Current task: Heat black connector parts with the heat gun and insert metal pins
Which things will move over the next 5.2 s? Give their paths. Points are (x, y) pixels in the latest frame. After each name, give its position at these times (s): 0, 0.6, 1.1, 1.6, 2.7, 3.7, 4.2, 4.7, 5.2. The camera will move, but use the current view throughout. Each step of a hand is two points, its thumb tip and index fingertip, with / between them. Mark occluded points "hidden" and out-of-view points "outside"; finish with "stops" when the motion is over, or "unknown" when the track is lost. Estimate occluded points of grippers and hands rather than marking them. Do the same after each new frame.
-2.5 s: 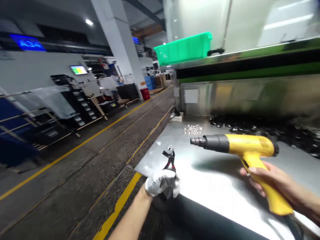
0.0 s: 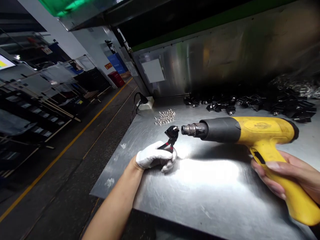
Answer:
red and black pliers: (169, 145) (171, 145) (170, 144) (170, 145) (170, 145) (173, 141) stops
left hand: (172, 158)/(173, 162) (173, 157)/(173, 162) (173, 156)/(174, 161) (173, 156)/(174, 161) (173, 157)/(174, 162) (179, 152)/(178, 156) (181, 149)/(181, 155) (182, 148)/(181, 152) (183, 144)/(180, 148)

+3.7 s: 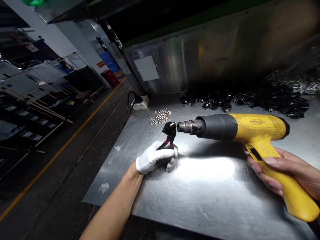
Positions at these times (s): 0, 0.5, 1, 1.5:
left hand: (175, 153)/(175, 157) (177, 150)/(177, 156) (179, 148)/(177, 153) (180, 145)/(177, 149)

